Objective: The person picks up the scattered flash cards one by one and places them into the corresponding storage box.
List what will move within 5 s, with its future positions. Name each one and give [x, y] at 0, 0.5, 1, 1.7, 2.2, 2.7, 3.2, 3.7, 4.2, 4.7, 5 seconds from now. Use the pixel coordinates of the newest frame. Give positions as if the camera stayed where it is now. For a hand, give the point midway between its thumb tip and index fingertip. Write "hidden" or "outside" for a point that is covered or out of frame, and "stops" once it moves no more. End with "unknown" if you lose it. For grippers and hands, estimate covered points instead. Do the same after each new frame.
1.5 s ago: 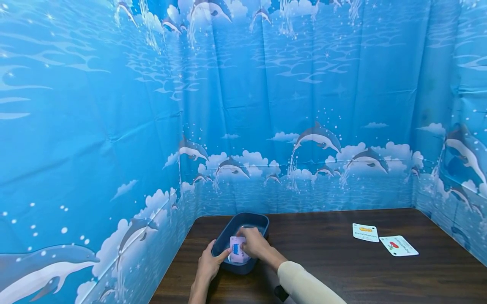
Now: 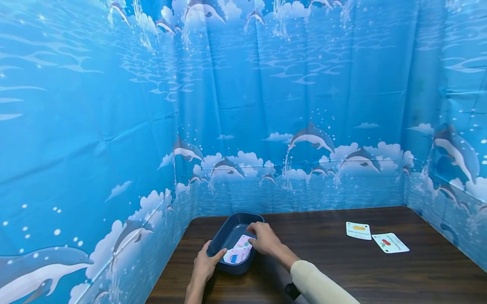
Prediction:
right hand: [241, 235] [256, 234] [274, 232] [300, 230] [313, 233] [325, 237] [337, 241] [345, 241] [355, 240] [369, 239] [378, 240]

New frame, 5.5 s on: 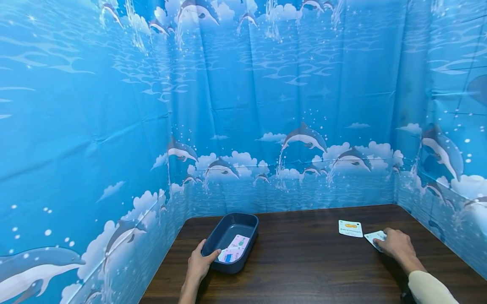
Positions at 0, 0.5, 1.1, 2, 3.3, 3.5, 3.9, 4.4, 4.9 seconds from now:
white flash card with red cherries: [377, 240] [378, 241] [379, 241] [379, 242] [361, 238] [354, 236] [347, 235] [341, 234] [334, 233]
right hand: [377, 238] [380, 244] [380, 244] [381, 243] [362, 230] [355, 228] [346, 227] [339, 225] [333, 223]

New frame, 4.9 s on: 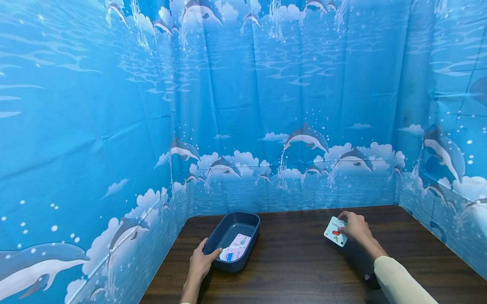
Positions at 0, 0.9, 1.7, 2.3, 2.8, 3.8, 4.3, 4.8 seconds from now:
white flash card with red cherries: [336, 231] [323, 229] [309, 226] [300, 226] [294, 226] [272, 226] [262, 227] [251, 230]
right hand: [334, 223] [319, 222] [304, 219] [294, 218] [289, 218] [266, 219] [256, 220] [245, 223]

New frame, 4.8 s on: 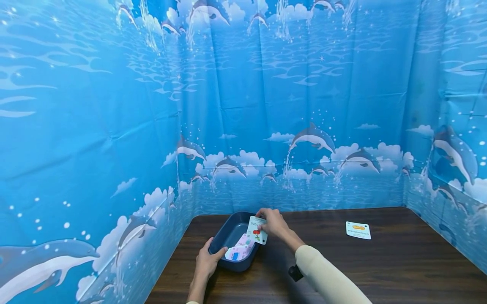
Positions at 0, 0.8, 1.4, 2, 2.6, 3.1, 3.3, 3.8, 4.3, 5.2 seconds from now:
white flash card with red cherries: [257, 230] [245, 236] [240, 241] [238, 244] [237, 254] stops
right hand: [251, 222] [239, 228] [233, 231] [231, 235] [232, 240] [237, 236] [239, 236] [246, 235] [247, 236] [250, 238]

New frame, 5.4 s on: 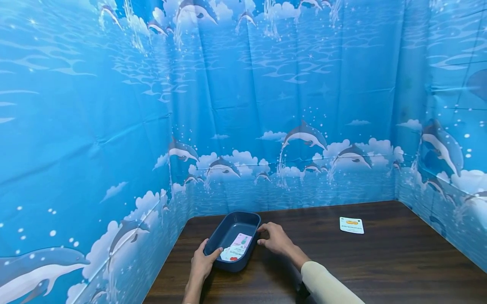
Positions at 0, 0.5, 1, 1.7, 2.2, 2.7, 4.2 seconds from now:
right hand: [252, 237] [266, 235] [279, 234] [305, 229] [324, 225] [336, 224] [351, 221]

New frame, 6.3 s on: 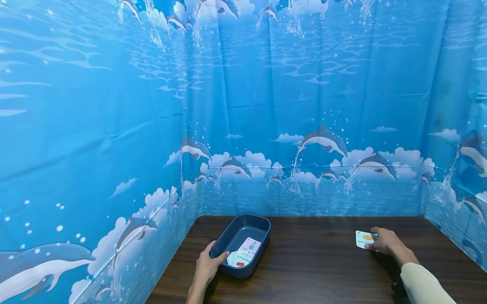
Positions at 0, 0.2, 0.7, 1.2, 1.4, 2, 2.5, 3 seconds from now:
white flash card with orange picture: [368, 241] [369, 240] [369, 242] [368, 244] [368, 245] [357, 243] [349, 243] [342, 243]
right hand: [364, 239] [365, 239] [367, 238] [367, 238] [368, 238] [355, 235] [347, 236] [339, 235]

